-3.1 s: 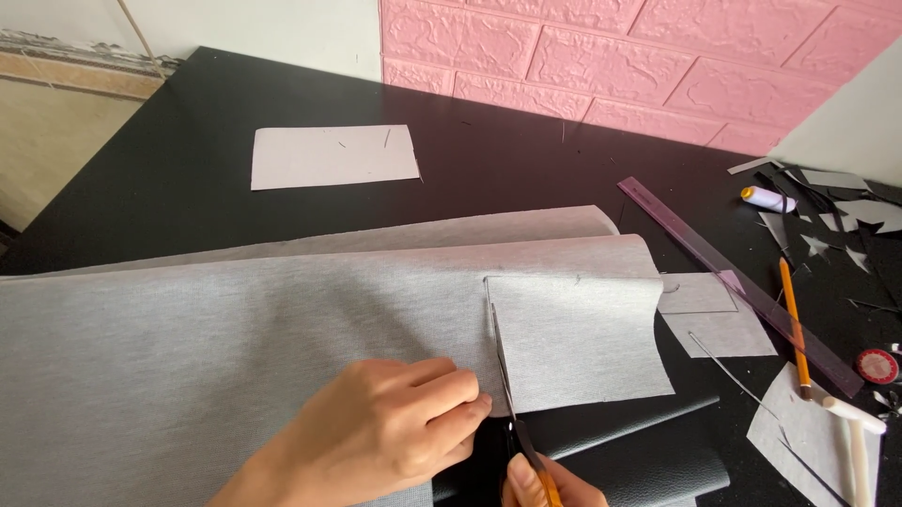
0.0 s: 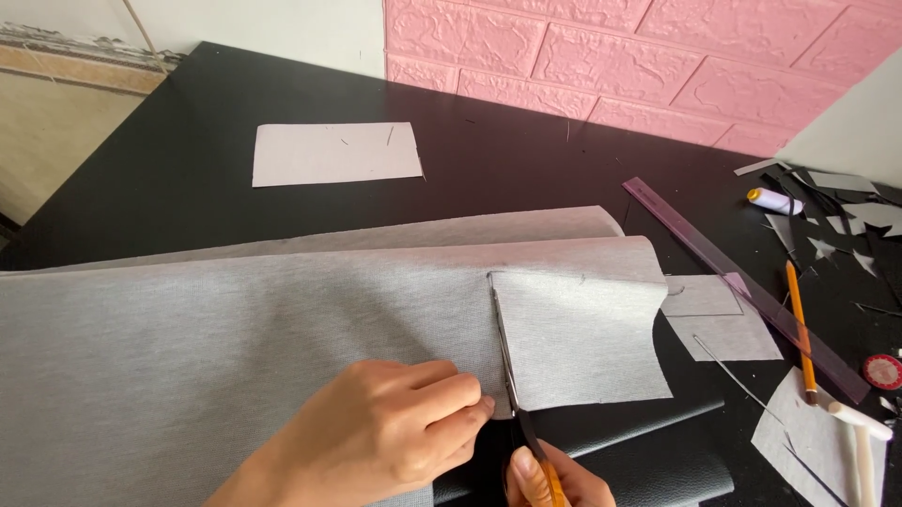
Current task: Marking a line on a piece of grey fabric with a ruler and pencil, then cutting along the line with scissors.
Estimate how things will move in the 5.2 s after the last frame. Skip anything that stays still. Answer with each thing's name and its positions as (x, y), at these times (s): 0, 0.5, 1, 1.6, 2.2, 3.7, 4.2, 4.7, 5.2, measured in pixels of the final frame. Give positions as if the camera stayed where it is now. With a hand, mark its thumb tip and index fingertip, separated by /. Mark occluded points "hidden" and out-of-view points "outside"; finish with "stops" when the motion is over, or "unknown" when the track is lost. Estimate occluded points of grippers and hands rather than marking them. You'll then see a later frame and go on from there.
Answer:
orange-handled scissors: hidden (521, 418) (520, 416) (513, 408) (511, 408) (508, 397) stops
left hand: (481, 398)/(459, 418) (479, 399)/(459, 415) (481, 402)/(461, 415) (480, 404)/(445, 431) (475, 409)/(446, 431) (470, 413)/(431, 451) (466, 415)/(433, 447) (462, 420)/(429, 457) (466, 417)/(427, 455)

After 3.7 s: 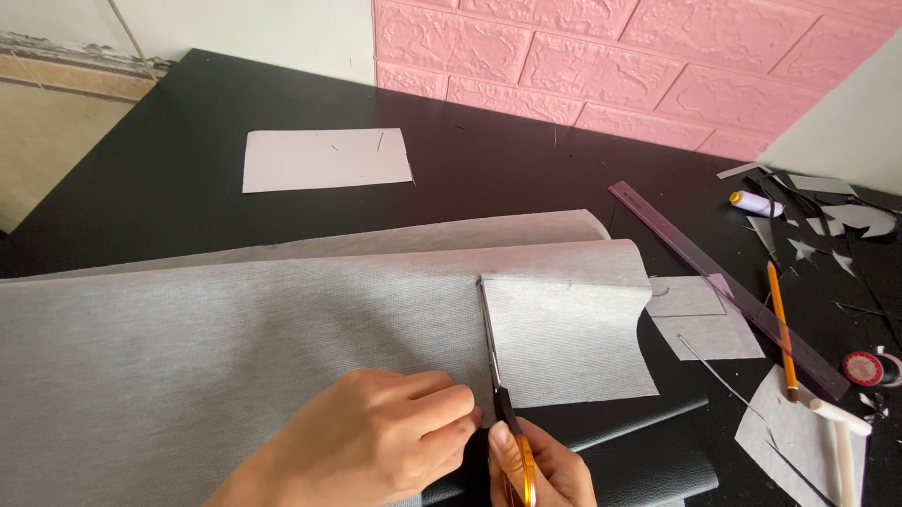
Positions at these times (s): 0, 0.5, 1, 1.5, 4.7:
large grey fabric sheet: (296, 351) (296, 350) (297, 349) (298, 347) (270, 432)
left hand: (464, 412)/(427, 450) (460, 414)/(428, 446) (456, 419)/(424, 455) (460, 416)/(423, 454) (594, 384)/(595, 379)
right hand: (492, 426)/(485, 457) (488, 427)/(501, 476) (487, 423)/(505, 469) (486, 425)/(498, 472) unknown

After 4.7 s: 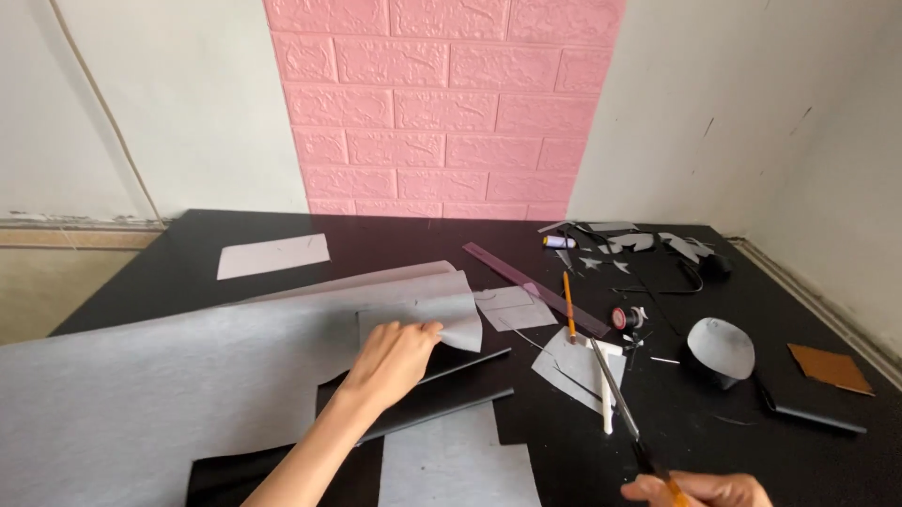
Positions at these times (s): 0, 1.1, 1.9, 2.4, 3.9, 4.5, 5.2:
orange-handled scissors: hidden (519, 311) (518, 318) (516, 314) (571, 376) (564, 369) (550, 370)
large grey fabric sheet: (225, 373) (279, 335) (288, 324) (287, 328) (307, 330) (307, 334) (309, 338)
left hand: (421, 339)/(426, 340) (430, 366)/(438, 360) (370, 293)/(360, 353) (380, 308)/(389, 332) (404, 348)/(400, 361) (404, 362)/(395, 371) (398, 373)/(385, 380)

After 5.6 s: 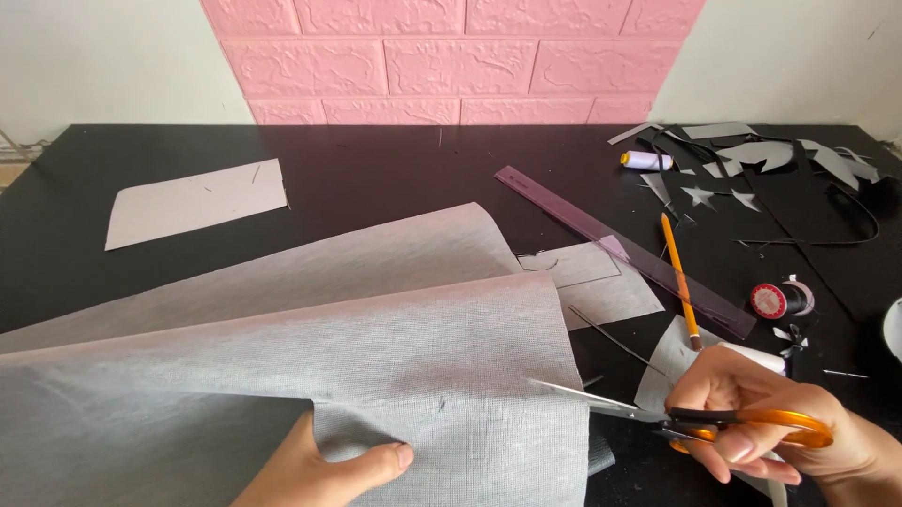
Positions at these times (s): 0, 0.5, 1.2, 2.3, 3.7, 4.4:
orange-handled scissors: (675, 421) (673, 417) (662, 406) (659, 401) (646, 398) (635, 401)
left hand: (409, 449)/(387, 428) (406, 456)/(390, 426) (406, 463)/(391, 444) (409, 461)/(396, 431) (410, 437)/(400, 399) (410, 436)/(391, 402)
right hand: (719, 458)/(718, 477) (721, 453)/(719, 475) (714, 419)/(719, 451) (706, 418)/(707, 439) (684, 428)/(702, 442) (669, 428)/(703, 435)

